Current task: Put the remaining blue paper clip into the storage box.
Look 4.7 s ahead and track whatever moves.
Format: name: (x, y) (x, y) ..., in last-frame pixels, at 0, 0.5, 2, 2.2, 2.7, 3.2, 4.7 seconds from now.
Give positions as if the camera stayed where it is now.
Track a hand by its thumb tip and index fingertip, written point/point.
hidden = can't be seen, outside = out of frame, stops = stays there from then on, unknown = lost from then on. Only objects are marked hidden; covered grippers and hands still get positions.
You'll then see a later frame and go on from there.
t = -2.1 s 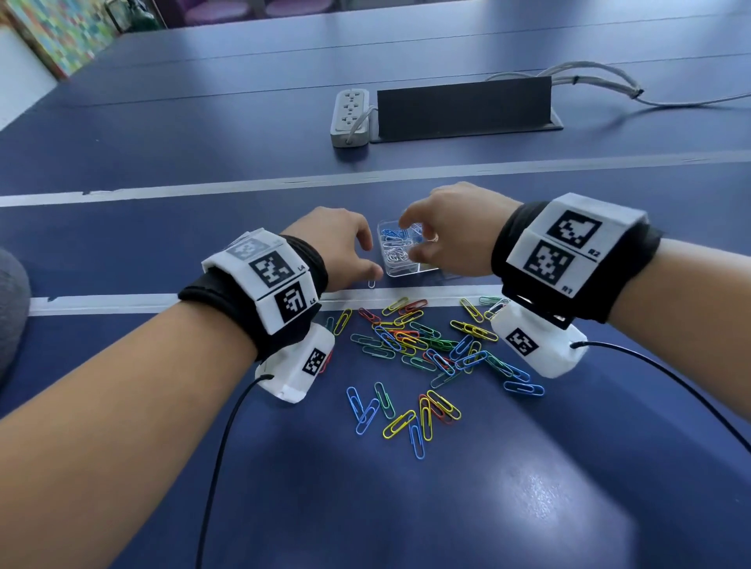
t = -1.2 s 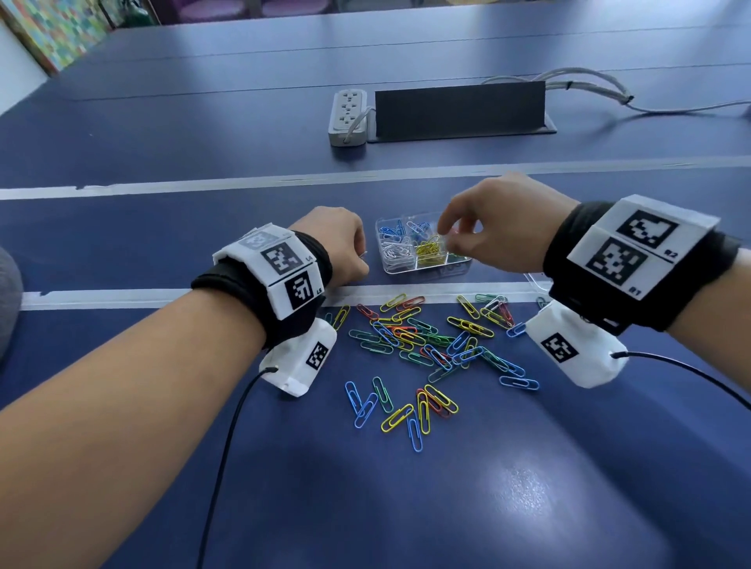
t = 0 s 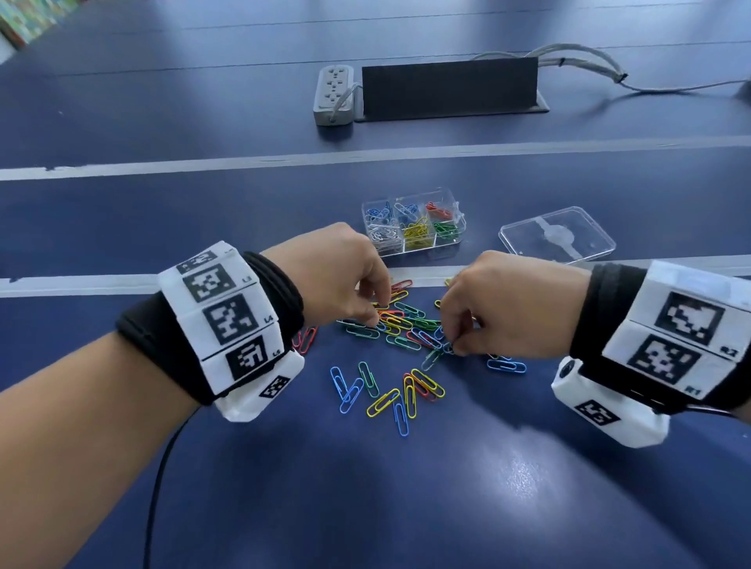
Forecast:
blue paper clip: (338, 382) (338, 382) hidden hidden (307, 385) hidden hidden
blue paper clip: (506, 365) (506, 365) (506, 365) (475, 349) hidden hidden hidden
left hand: (387, 316)/(393, 304) (376, 306)/(389, 303) (343, 383)/(334, 382) (339, 383)/(328, 382) (318, 374)/(296, 383) (337, 362)/(354, 364) (370, 204)/(377, 179)
right hand: (448, 341)/(444, 345) (453, 332)/(433, 337) (511, 331)/(503, 348) (472, 354)/(492, 347) (512, 309)/(530, 316) (502, 309)/(509, 310) (407, 177)/(389, 182)

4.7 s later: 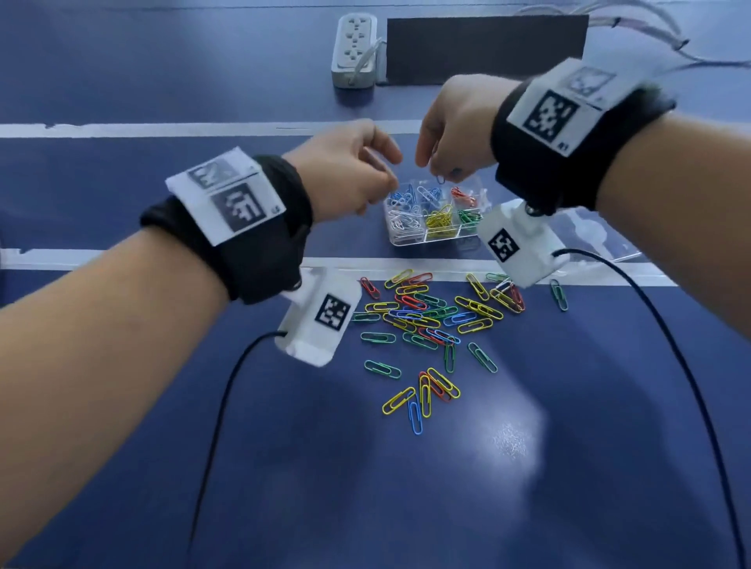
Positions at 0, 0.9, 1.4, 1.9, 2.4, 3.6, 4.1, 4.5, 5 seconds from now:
left hand: (394, 194)/(403, 166) (384, 171)/(420, 167) (412, 299)/(409, 299) (400, 302)/(392, 308) (395, 276)/(401, 293) (420, 306)/(402, 302) (394, 186)/(403, 188) (407, 182)/(433, 171) (404, 186)/(427, 170)
right hand: (435, 162)/(415, 166) (460, 173)/(425, 180) (455, 320)/(455, 321) (454, 312)/(452, 312) (456, 323)/(473, 321) (453, 308)/(444, 310) (448, 168)/(425, 174) (447, 175)/(427, 171) (448, 177)/(424, 182)

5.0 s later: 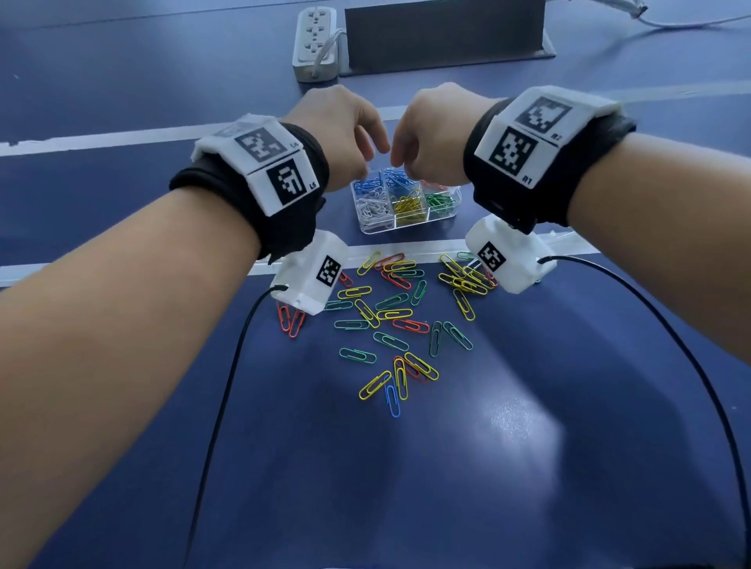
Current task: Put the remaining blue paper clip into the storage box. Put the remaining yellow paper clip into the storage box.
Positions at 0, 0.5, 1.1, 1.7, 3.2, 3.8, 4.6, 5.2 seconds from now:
left hand: (367, 171)/(389, 153) (352, 165)/(386, 135) (351, 165)/(392, 156) (346, 170)/(384, 163) (386, 251)/(409, 255) (379, 316)/(379, 312) (340, 280)/(353, 284) (363, 292)/(363, 281)
right hand: (411, 159)/(388, 166) (406, 159)/(389, 166) (409, 158)/(388, 168) (416, 164)/(388, 171) (467, 256)/(467, 259) (455, 298)/(465, 304) (437, 294)/(443, 293) (447, 277)/(459, 270)

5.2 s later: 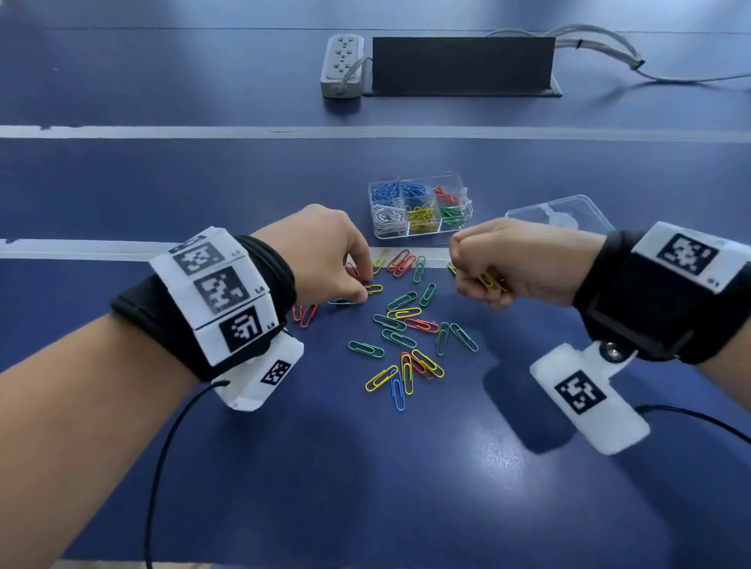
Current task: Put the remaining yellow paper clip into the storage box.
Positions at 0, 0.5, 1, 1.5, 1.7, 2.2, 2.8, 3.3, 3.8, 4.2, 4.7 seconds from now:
bunch of yellow paper clips: (487, 279) (476, 234) (466, 194) (433, 191) (428, 194) hidden hidden hidden hidden hidden hidden
bunch of yellow paper clips: hidden hidden (328, 249) (337, 263) (343, 261) (320, 283) hidden hidden (343, 257) (366, 244) (393, 228)
left hand: (375, 289)/(376, 279) (379, 268)/(367, 274) (356, 229)/(349, 244) (363, 254)/(363, 261) (381, 248)/(366, 260) (379, 253)/(373, 259) (389, 261)/(384, 265) (382, 258)/(382, 263) (357, 232)/(382, 209) (405, 175)/(428, 155) (417, 185)/(452, 188)
right hand: (460, 275)/(473, 270) (445, 268)/(454, 269) (450, 193)/(456, 195) (408, 183)/(412, 192) (401, 178)/(406, 188) (397, 217)/(409, 208) (397, 205)/(402, 202) (407, 209)/(415, 203) (425, 193)/(415, 203) (446, 187)/(431, 191) (472, 209)/(459, 208)

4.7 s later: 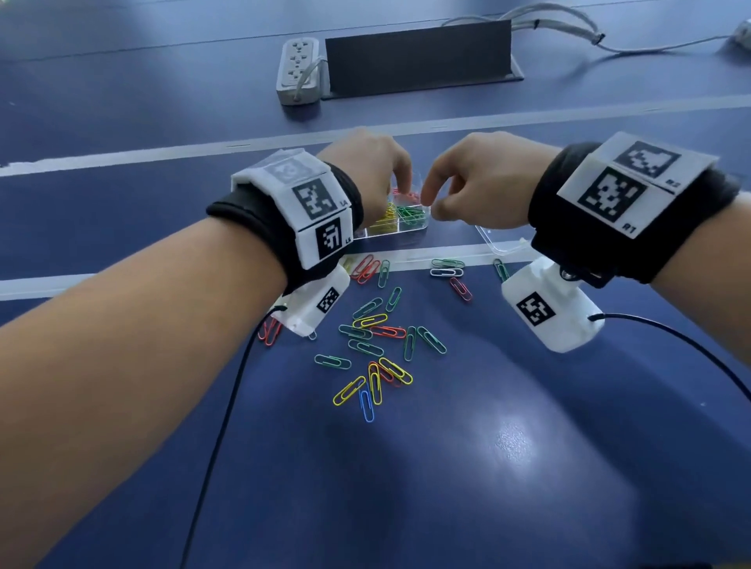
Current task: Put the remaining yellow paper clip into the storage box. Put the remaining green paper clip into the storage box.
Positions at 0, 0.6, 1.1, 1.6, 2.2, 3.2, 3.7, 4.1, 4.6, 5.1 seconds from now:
bunch of yellow paper clips: (352, 234) (381, 213) stops
white paper clip: (446, 272) (446, 272) (446, 272) (446, 272) (446, 272) (440, 271) (436, 270) (416, 269) stops
left hand: (372, 189)/(410, 187) (367, 194)/(397, 188) (364, 199)/(391, 199) (355, 200)/(379, 199) (391, 205)/(393, 202) (371, 236)/(372, 240) (383, 273)/(402, 265) (380, 257)/(392, 262) (360, 281)/(389, 269) (338, 277)/(364, 285)
right hand: (428, 208)/(416, 208) (450, 243)/(446, 252) (450, 251)/(435, 258) (456, 250)/(434, 256) (469, 227)/(437, 239) (439, 249)/(431, 258) (444, 257)/(429, 261) (449, 248)/(417, 255) (434, 271)/(413, 262) (430, 269)/(415, 262)

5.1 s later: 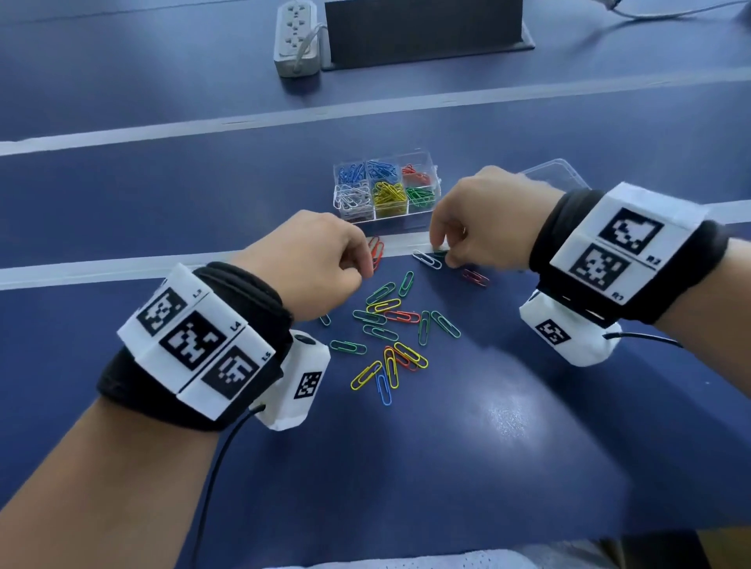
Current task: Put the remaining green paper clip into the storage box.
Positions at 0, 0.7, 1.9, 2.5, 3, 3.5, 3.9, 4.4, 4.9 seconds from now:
bunch of green paper clips: hidden hidden hidden (288, 278) hidden hidden hidden (331, 293) (347, 232)
green paper clip: (347, 347) (347, 347) (347, 347) (347, 347) (347, 335) (348, 330) hidden hidden hidden
left hand: (351, 263)/(377, 270) (395, 284)/(387, 276) (392, 286)/(393, 286) (309, 265)/(326, 261) (349, 320)/(348, 320) (353, 322)/(352, 318) (347, 315)/(333, 318) (353, 272)/(366, 265) (349, 257)/(370, 224)
right hand: (442, 252)/(427, 245) (515, 235)/(523, 252) (442, 314)/(452, 312) (409, 274)/(388, 264) (384, 261)/(406, 266) (409, 289)/(424, 288) (410, 285)/(418, 279) (422, 277)/(411, 271) (407, 166)/(412, 174)

